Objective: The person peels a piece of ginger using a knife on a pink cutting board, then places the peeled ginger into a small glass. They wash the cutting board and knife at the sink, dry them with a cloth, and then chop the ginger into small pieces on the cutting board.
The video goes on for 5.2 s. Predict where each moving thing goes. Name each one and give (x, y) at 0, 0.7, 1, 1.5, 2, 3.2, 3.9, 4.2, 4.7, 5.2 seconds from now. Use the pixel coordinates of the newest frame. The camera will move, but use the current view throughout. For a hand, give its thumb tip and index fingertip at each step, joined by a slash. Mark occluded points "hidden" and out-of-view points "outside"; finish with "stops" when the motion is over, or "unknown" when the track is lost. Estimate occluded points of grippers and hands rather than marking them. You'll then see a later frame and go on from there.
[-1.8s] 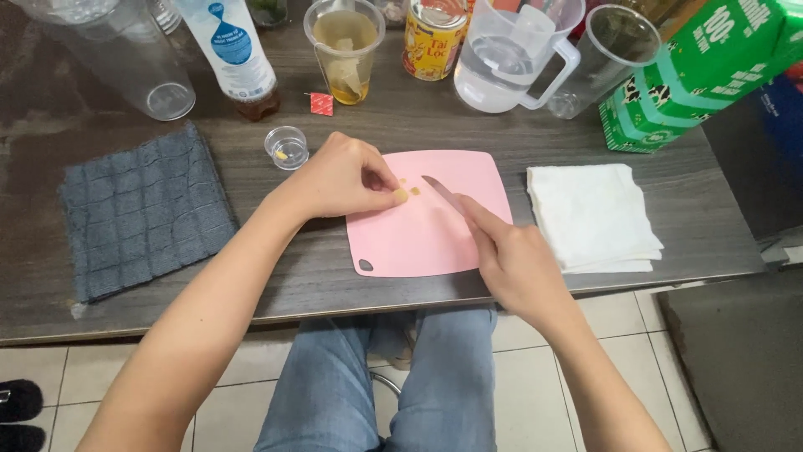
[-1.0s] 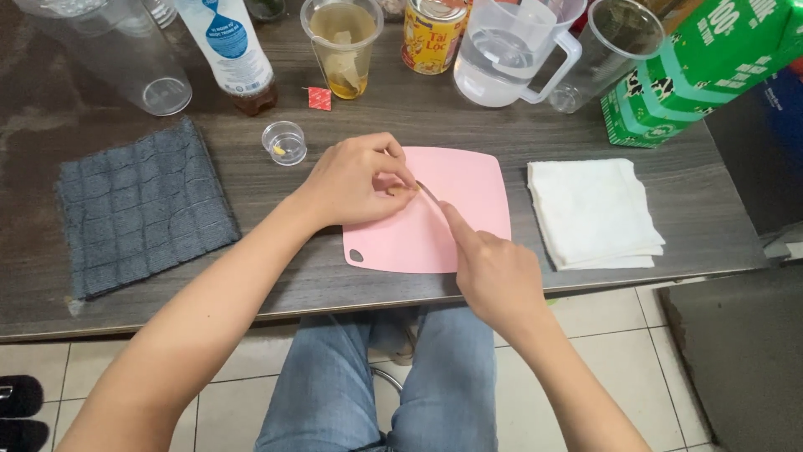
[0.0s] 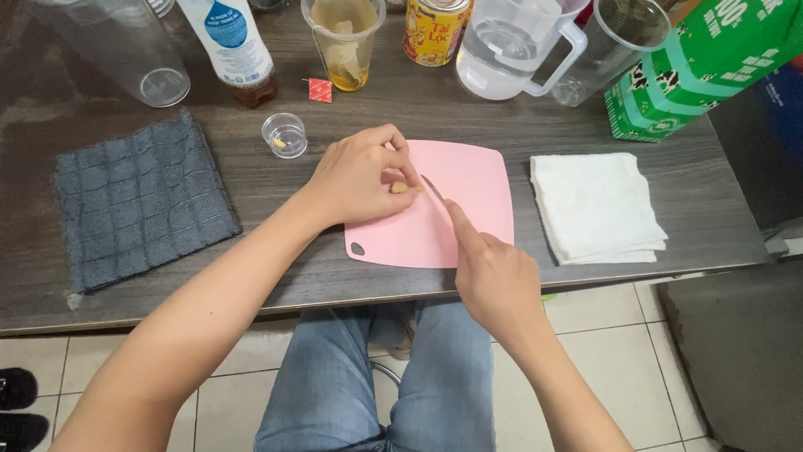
small pink knife: (443, 201) (440, 207) (438, 208) (459, 211) (447, 205) (456, 199) (472, 198) (442, 204) (438, 206) (444, 201)
right hand: (466, 245)/(451, 204) (469, 254)/(448, 214) (475, 262)/(446, 216) (495, 260)/(468, 221) (483, 254)/(459, 213) (488, 244)/(466, 205) (498, 233)/(478, 198) (466, 251)/(448, 207) (465, 252)/(446, 211) (479, 237)/(453, 201)

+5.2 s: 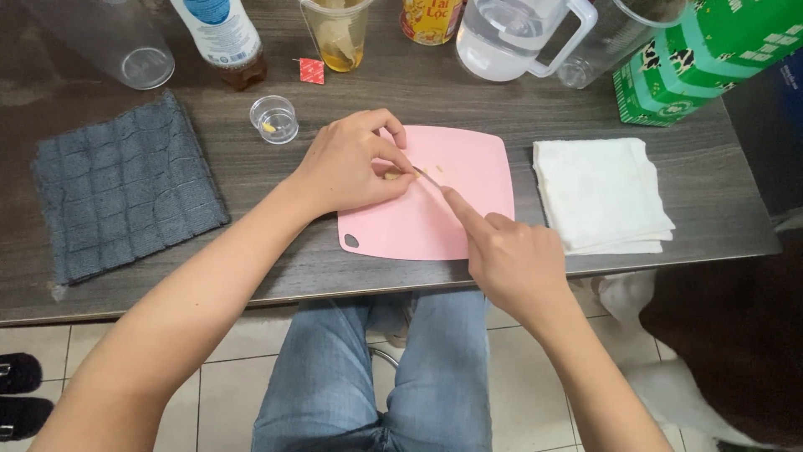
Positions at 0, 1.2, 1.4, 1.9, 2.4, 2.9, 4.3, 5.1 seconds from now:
small pink knife: (440, 188) (455, 208) (459, 208) (456, 213) (474, 204) (457, 209) (425, 203) (422, 192)
peeled ginger piece: (393, 175) hidden hidden hidden hidden (403, 175) (409, 176) (409, 177)
left hand: (406, 178)/(409, 172) (412, 185)/(412, 182) (416, 186)/(417, 182) (423, 199)/(429, 192) (424, 199)/(428, 189) (417, 195)/(417, 177) (404, 180)/(403, 166) (406, 177)/(403, 175)
right hand: (476, 227)/(451, 188) (489, 254)/(464, 213) (489, 258)/(466, 213) (489, 266)/(464, 219) (498, 246)/(481, 214) (483, 243)/(468, 215) (450, 246)/(432, 207) (452, 237)/(431, 201)

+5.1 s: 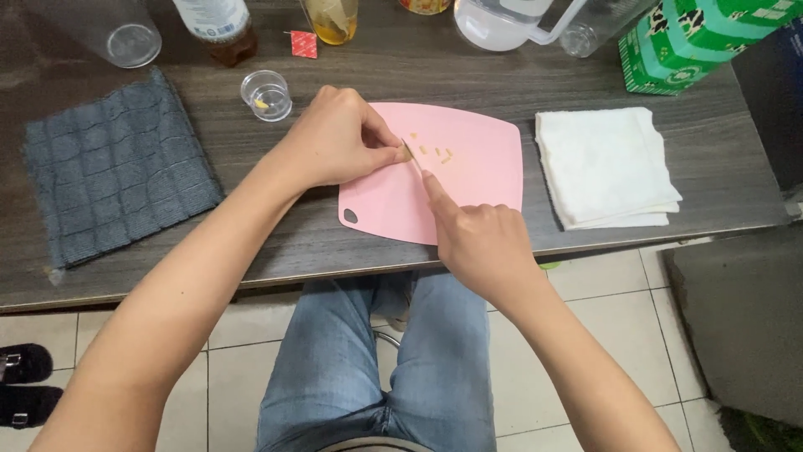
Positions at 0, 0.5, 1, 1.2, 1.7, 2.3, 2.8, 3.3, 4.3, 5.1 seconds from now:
small pink knife: (420, 169) (435, 190) (455, 188) (454, 185) (437, 180) (432, 181) (428, 183) (446, 180) (440, 187) (435, 179)
left hand: (403, 153)/(400, 151) (397, 151)/(408, 135) (408, 163)/(407, 157) (407, 163)/(407, 160) (407, 159)/(406, 158) (406, 160)/(409, 155) (405, 160)/(405, 160) (405, 158)/(406, 159) stops
right hand: (452, 215)/(430, 178) (469, 240)/(451, 201) (481, 228)/(466, 196) (477, 225)/(465, 192) (459, 227)/(446, 187) (462, 226)/(441, 190) (466, 235)/(437, 190) (473, 220)/(455, 186) (473, 227)/(448, 192) (467, 223)/(443, 188)

